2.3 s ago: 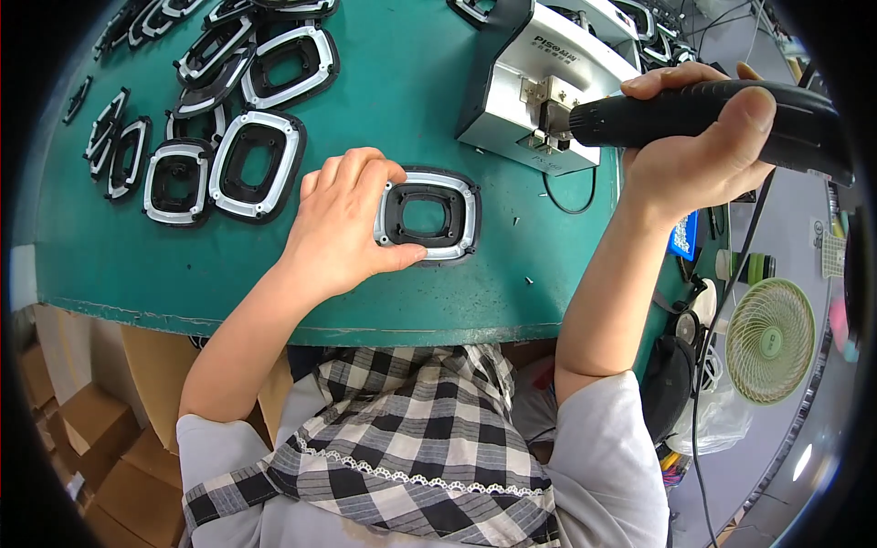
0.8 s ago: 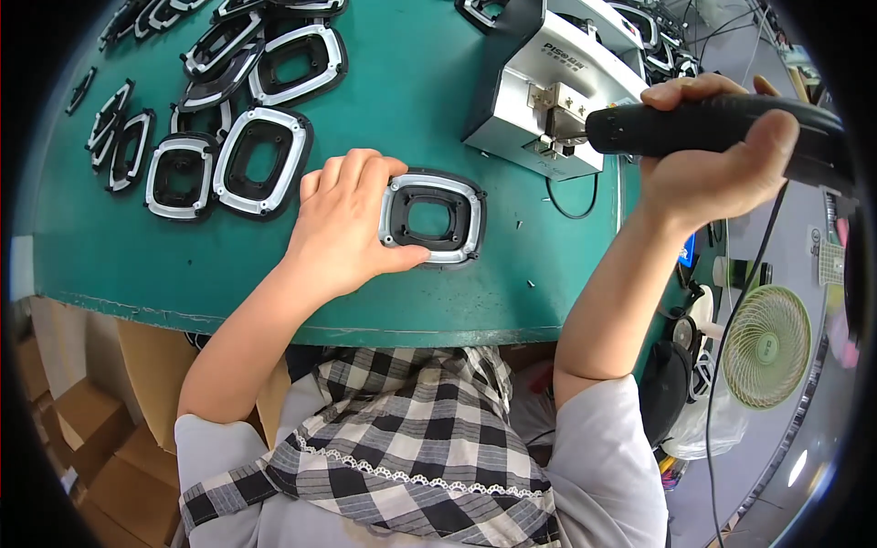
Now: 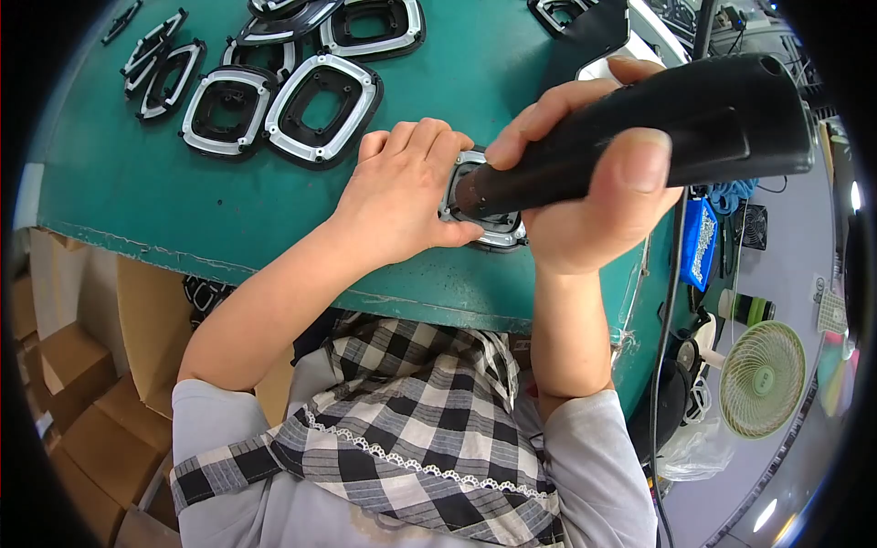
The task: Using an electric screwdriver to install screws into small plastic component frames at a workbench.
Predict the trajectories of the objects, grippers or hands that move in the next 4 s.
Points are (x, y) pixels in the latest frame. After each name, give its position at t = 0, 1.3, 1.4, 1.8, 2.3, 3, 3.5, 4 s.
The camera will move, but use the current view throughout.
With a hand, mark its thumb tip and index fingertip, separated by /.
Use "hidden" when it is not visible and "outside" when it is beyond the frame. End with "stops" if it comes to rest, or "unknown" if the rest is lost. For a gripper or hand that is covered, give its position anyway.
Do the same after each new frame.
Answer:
black electric screwdriver: (637, 134) (652, 159) (650, 166) (745, 209) (745, 158) (694, 201) (679, 201) (734, 195)
black and silver plastic frame: (486, 201) (202, 336) hidden hidden hidden hidden hidden hidden
black and silver plastic frame: (322, 110) (322, 110) (322, 110) (335, 104) (367, 140) (481, 187) (475, 187) (480, 196)
left hand: (463, 223)/(461, 142) (261, 274)/(230, 185) (312, 180)/(273, 104) (327, 138)/(335, 55) (339, 187)/(371, 100) (455, 219)/(471, 146) (455, 220)/(468, 149) (453, 227)/(472, 158)
right hand: (647, 140)/(604, 51) (745, 158)/(692, 96) (743, 163)/(687, 95) (817, 236)/(787, 167) (794, 146)/(782, 121) (758, 212)/(718, 124) (693, 220)/(665, 128) (800, 216)/(760, 141)

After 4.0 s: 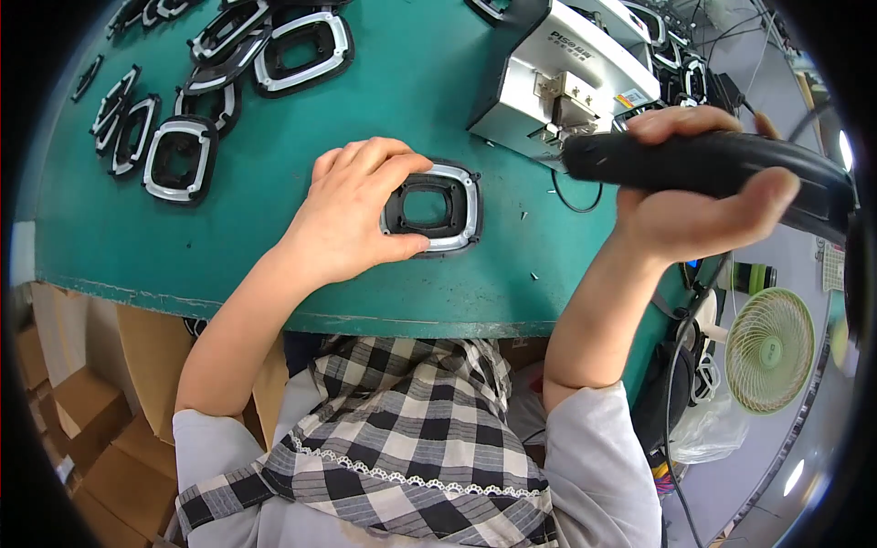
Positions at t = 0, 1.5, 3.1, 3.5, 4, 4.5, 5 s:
black electric screwdriver: (706, 167) (697, 144) (545, 44) (641, 102) (708, 115) (544, 131) (527, 147)
black and silver plastic frame: (428, 207) (439, 212) (446, 216) (450, 213) (442, 214) (446, 215) (439, 217)
right hand: (787, 184)/(732, 100) (773, 147)/(719, 75) (458, 20)/(503, 8) (738, 90)/(659, 25) (768, 85)/(741, 61) (543, 142)/(540, 49) (577, 166)/(530, 38)

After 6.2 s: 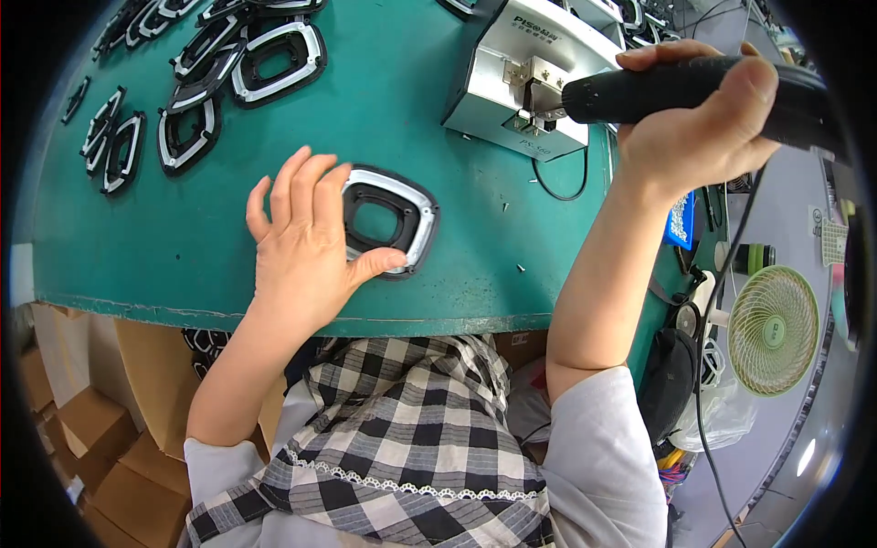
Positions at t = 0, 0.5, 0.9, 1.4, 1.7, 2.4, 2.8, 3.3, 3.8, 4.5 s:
black electric screwdriver: (692, 93) (660, 130) (607, 152) (596, 169) (603, 176) (692, 82) (691, 85) (633, 121) (613, 113) (686, 93)
black and silver plastic frame: (381, 222) (405, 200) (404, 201) (400, 202) (401, 201) (412, 205) stops
left hand: (384, 251)/(341, 173) (393, 232)/(388, 162) stops
right hand: (756, 62)/(745, 46) (749, 124)/(676, 49) (654, 150)/(600, 65) (577, 194)/(572, 87) (577, 207)/(579, 93) (754, 51)/(721, 26) (752, 69)/(715, 25) (696, 108)/(638, 46) (594, 120)/(578, 56) (767, 76)/(708, 32)

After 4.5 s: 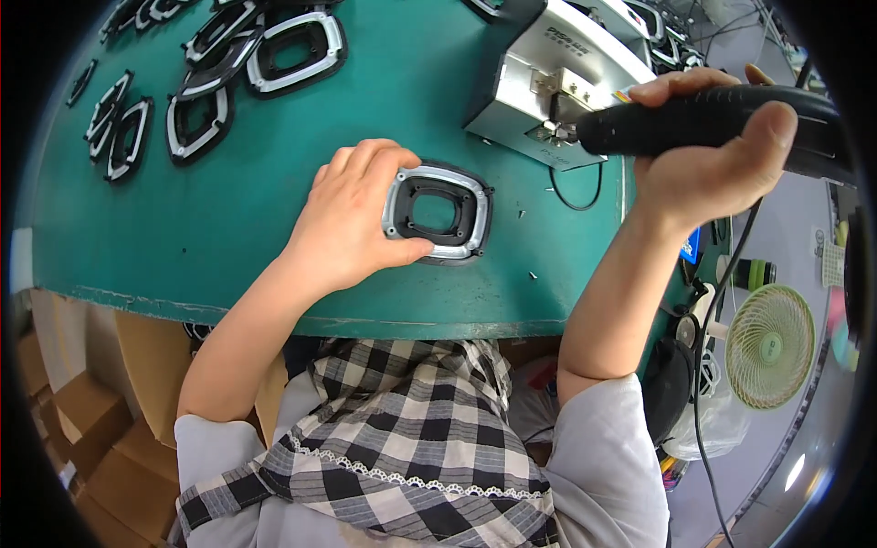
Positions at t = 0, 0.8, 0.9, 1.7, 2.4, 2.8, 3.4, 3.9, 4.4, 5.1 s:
black electric screwdriver: (710, 123) (524, 46) (529, 46) (705, 111) (514, 132) (543, 135) (606, 148) (641, 202) (733, 154) (682, 177)
black and silver plastic frame: (222, 32) (222, 32) (222, 32) (222, 32) hidden hidden hidden (240, 26) (362, 89) (442, 198)
left hand: (411, 243)/(409, 165) (420, 243)/(403, 161) (421, 245)/(402, 164) (410, 244)/(405, 160) (422, 234)/(407, 157) (399, 239)/(381, 168) (222, 102)/(220, 56) (265, 13)/outside (329, 133)/(343, 93) (419, 226)/(431, 160)
right hand: (790, 123)/(735, 64) (397, 69)/(482, 4) (394, 72)/(474, 8) (779, 100)/(726, 53) (440, 203)/(466, 55) (694, 132)/(560, 27) (703, 134)/(632, 63) (733, 216)/(680, 128) (812, 170)/(781, 105) (755, 165)/(705, 87)

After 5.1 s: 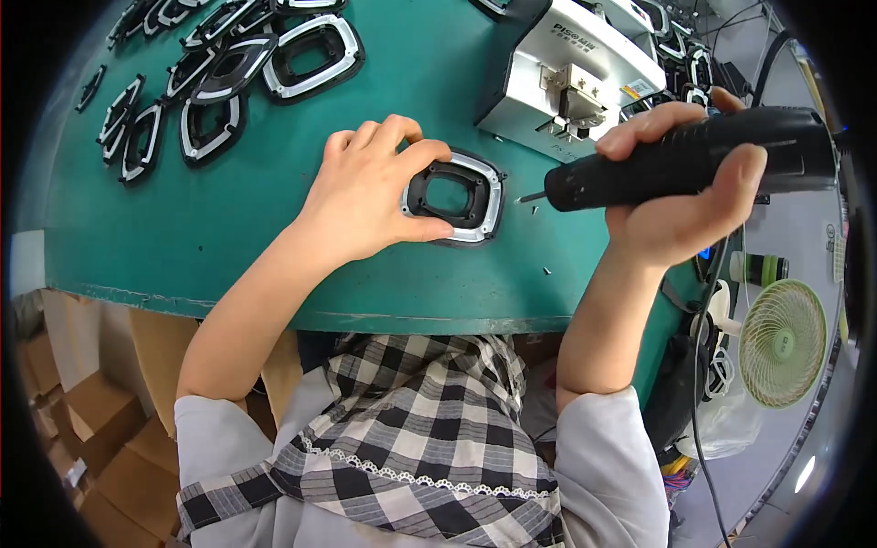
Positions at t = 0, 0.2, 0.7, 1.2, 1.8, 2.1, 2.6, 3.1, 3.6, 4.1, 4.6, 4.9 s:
black electric screwdriver: (685, 162) (665, 176) (645, 212) (736, 140) (682, 143) (638, 114) (683, 129) (709, 104) (553, 44) (495, 22) (714, 95) (655, 116)
right hand: (756, 143)/(703, 71) (725, 187)/(667, 90) (622, 247)/(616, 119) (819, 155)/(768, 82) (760, 137)/(700, 68) (667, 83)/(638, 49) (754, 116)/(695, 60) (780, 94)/(731, 43) outside (457, 83)/outside (782, 79)/(743, 44) (755, 106)/(668, 29)

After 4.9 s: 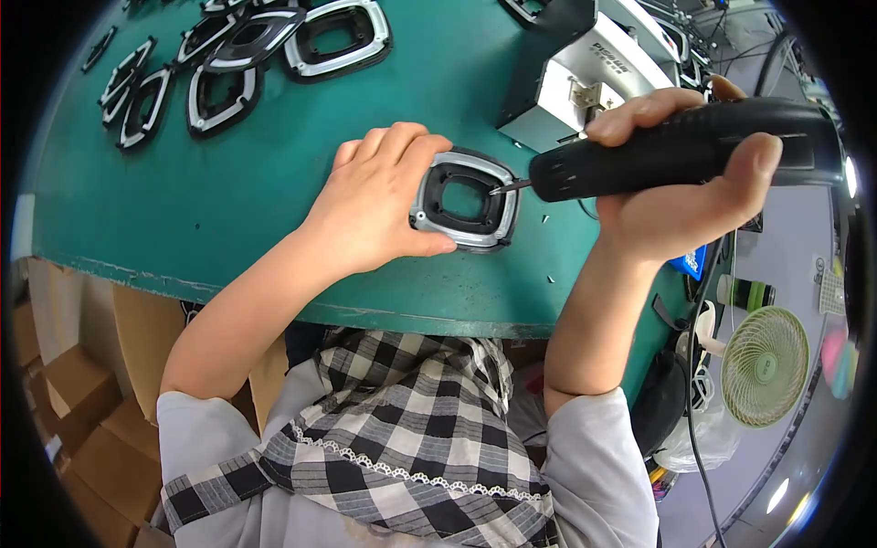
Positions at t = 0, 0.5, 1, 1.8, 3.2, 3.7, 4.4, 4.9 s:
black electric screwdriver: (681, 148) (577, 120) (565, 119) (633, 160) (739, 148) (735, 154) (693, 201) (679, 199)
black and silver plastic frame: (463, 200) (458, 202) (460, 206) (197, 344) hidden hidden hidden hidden
black and silver plastic frame: (255, 40) (255, 40) (255, 40) (255, 40) (423, 222) (452, 201) (472, 209) (472, 209)
left hand: (431, 240)/(440, 144) (442, 231)/(441, 143) (442, 227)/(434, 141) (201, 337)/(203, 260) (410, 247)/(417, 188) (436, 231)/(444, 161) (492, 216)/(490, 197) (493, 213)/(509, 181)
right hand: (774, 156)/(702, 69) (546, 150)/(541, 44) (534, 198)/(492, 50) (720, 156)/(668, 101) (797, 145)/(772, 103) (792, 159)/(765, 107) (792, 260)/(762, 144) (765, 233)/(732, 147)

